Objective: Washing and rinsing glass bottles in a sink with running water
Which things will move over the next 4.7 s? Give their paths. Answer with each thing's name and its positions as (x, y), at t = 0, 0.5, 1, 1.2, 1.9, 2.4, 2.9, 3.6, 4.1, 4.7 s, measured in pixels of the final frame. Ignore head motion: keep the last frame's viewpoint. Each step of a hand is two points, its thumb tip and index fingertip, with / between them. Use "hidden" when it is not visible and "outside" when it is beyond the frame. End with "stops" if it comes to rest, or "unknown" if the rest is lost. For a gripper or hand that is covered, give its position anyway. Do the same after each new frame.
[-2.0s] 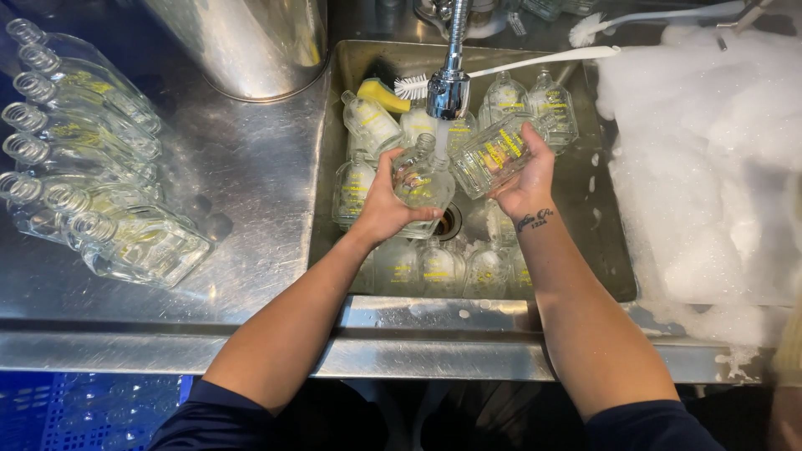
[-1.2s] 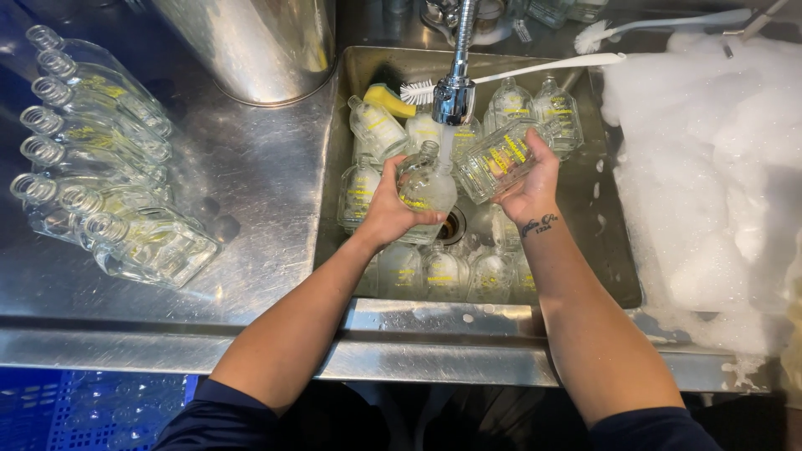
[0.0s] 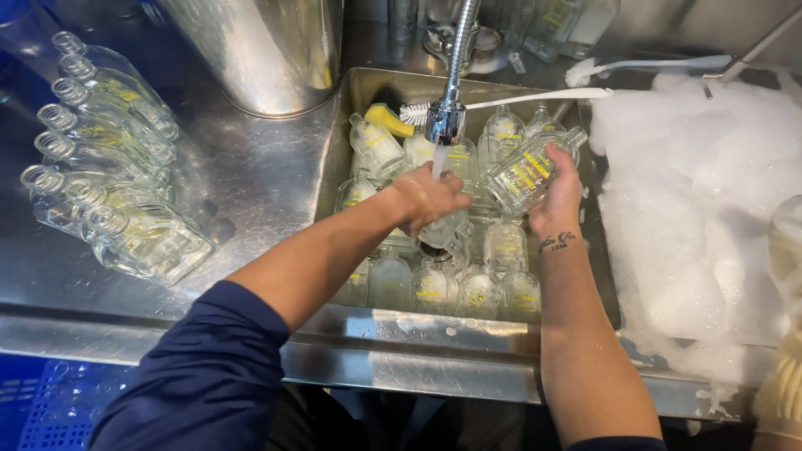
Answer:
clear glass bottle with yellow print: (439, 223) (431, 218) (434, 219) (398, 209) (388, 155) (401, 153) (406, 154) (400, 149) (397, 145) (380, 69)
clear glass bottle with yellow print: (529, 173) (548, 162) (533, 172) (488, 199) (432, 216) (428, 216) stops
left hand: (409, 226)/(463, 200) (445, 231)/(430, 183) (420, 251)/(455, 191) (358, 227)/(422, 182) (352, 163)/(415, 121) (359, 159)/(428, 115) (351, 165)/(436, 113) (362, 156)/(447, 108) (361, 159)/(445, 109) (401, 160)/(440, 116)
right hand: (554, 147)/(566, 153) (569, 134)/(568, 135) (542, 149)/(554, 144) (467, 215)/(489, 161) (421, 234)/(433, 173) (417, 240)/(433, 173) (417, 238)/(434, 187) stops

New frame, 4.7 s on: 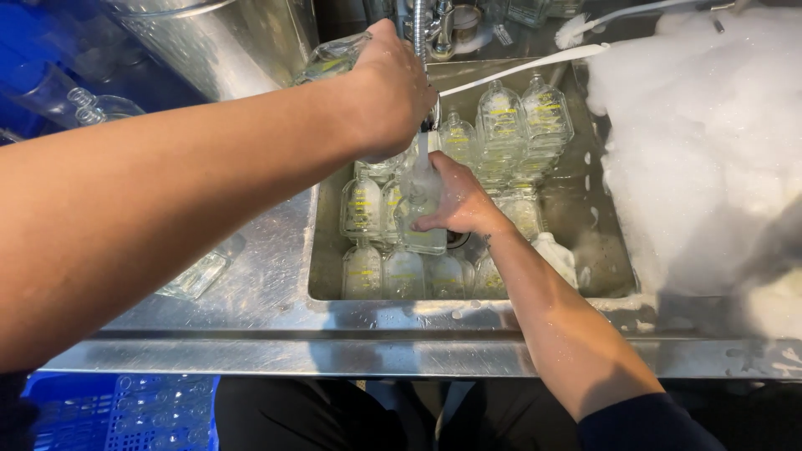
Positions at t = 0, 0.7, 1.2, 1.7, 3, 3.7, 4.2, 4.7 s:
clear glass bottle with yellow print: (345, 65) (327, 186) (111, 326) (100, 297) (74, 250) stops
clear glass bottle with yellow print: (422, 207) (416, 216) (422, 186) (421, 183) (453, 175) (439, 195) (431, 192) (381, 163)
soapy glass bottle with yellow print: (554, 263) (554, 263) hidden hidden hidden (564, 271) (548, 275) (468, 202)
left hand: (380, 149)/(415, 100) (320, 211)/(350, 138) (237, 296)/(152, 261) (215, 274)/(125, 244) (467, 169)/(426, 155) (431, 223)/(444, 158) (418, 211)/(449, 160) (345, 170)/(393, 132)
right hand: (412, 227)/(428, 177) (413, 201)/(420, 150) (436, 152)/(418, 152) (431, 154)/(415, 155) (474, 124)/(475, 135) (538, 285)/(547, 242) (525, 269)/(544, 263) (459, 234)/(470, 172)

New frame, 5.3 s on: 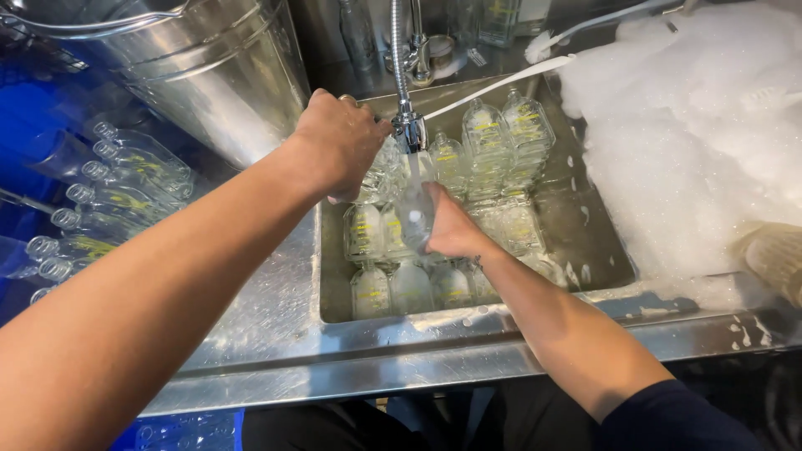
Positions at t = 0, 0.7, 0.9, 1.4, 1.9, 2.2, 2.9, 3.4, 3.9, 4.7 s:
clear glass bottle with yellow print: (372, 173) (377, 171) (375, 170) (287, 231) (301, 225) (385, 216) (399, 213) stops
soapy glass bottle with yellow print: (417, 219) (415, 222) (412, 222) (426, 226) (425, 222) (483, 185) (470, 177) (496, 149) (509, 151) (499, 158)
left hand: (334, 183)/(380, 136) (350, 196)/(383, 145) (348, 200)/(371, 153) (298, 257)/(303, 190) (310, 264)/(316, 199) (398, 235)/(370, 187) (419, 227)/(380, 184) (422, 220)/(378, 178) (425, 223)/(383, 182) (422, 228)/(386, 185)
right hand: (416, 256)/(419, 189) (414, 256)/(420, 195) (414, 257)/(418, 197) (417, 256)/(424, 195) (418, 248)/(428, 193) (463, 194)/(498, 158) (462, 175)/(502, 149) (506, 139)/(525, 151) (539, 120)/(513, 121) (533, 128)/(509, 133)

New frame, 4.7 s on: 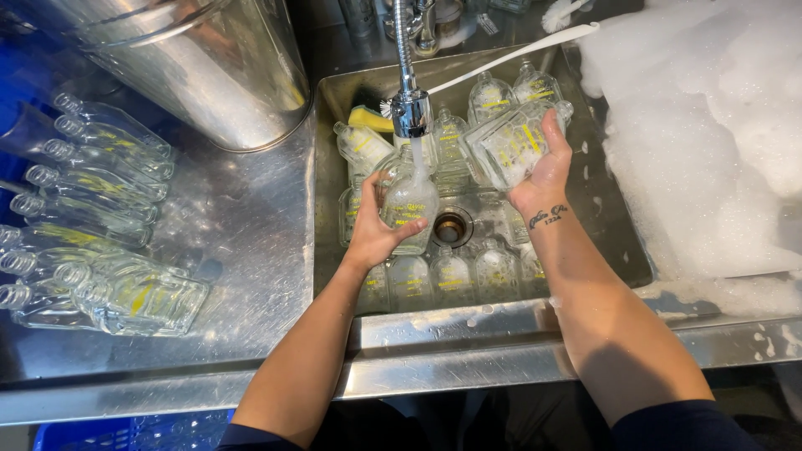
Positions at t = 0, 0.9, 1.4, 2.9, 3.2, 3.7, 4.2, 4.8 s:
left hand: (426, 222)/(387, 172) (437, 243)/(401, 181) (434, 241)/(398, 179) (435, 239)/(397, 178) (429, 231)/(391, 175) (426, 214)/(382, 165) stops

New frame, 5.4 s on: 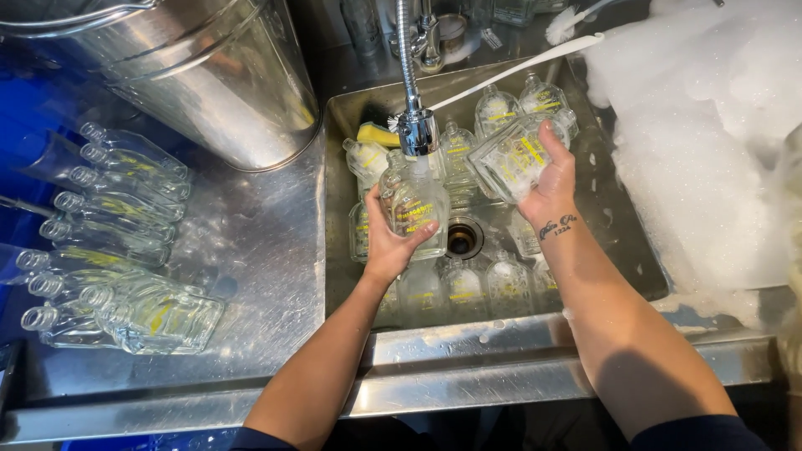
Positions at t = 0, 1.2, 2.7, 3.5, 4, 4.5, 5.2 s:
clear glass bottle with yellow print: (415, 209) (350, 188) (378, 181) (371, 181) (366, 181) (365, 174) (372, 174)
soapy glass bottle with yellow print: (516, 155) (462, 221) (430, 229) (431, 236) stops
left hand: (437, 224)/(387, 182) (344, 233)/(371, 156) (350, 220)/(403, 128) (348, 219)/(400, 127) (347, 218)/(394, 129) (350, 216)/(392, 128) (360, 212)/(406, 134)
right hand: (546, 127)/(530, 129) (440, 237)/(451, 172) (416, 255)/(430, 184) (415, 261)/(426, 191) stops

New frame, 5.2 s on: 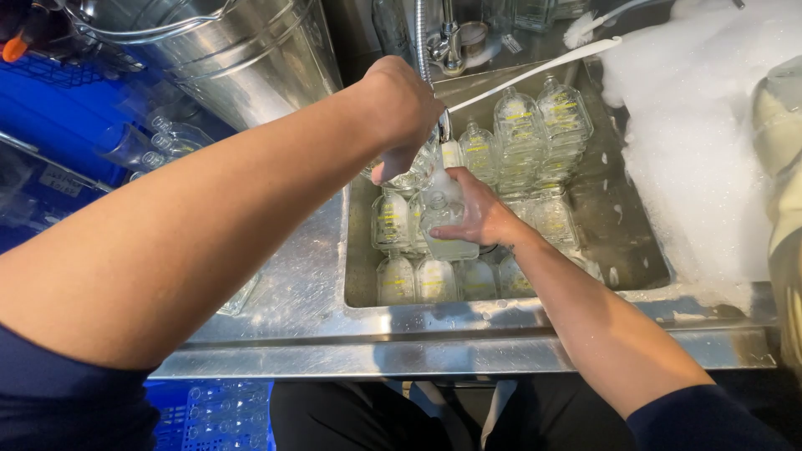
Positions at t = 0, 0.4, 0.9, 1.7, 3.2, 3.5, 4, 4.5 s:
clear glass bottle with yellow print: (391, 153) (381, 166) (343, 169) (359, 174) stops
left hand: (378, 184)/(423, 119) (339, 194)/(402, 115) (366, 203)/(344, 136) (360, 168)/(353, 162) (372, 169)/(355, 157) stops
right hand: (431, 235)/(440, 178) (434, 233)/(449, 172) (436, 212)/(466, 163) (433, 216)/(461, 167) (443, 219)/(467, 170) (442, 219)/(466, 171) (442, 217)/(467, 169) (436, 222)/(460, 172)

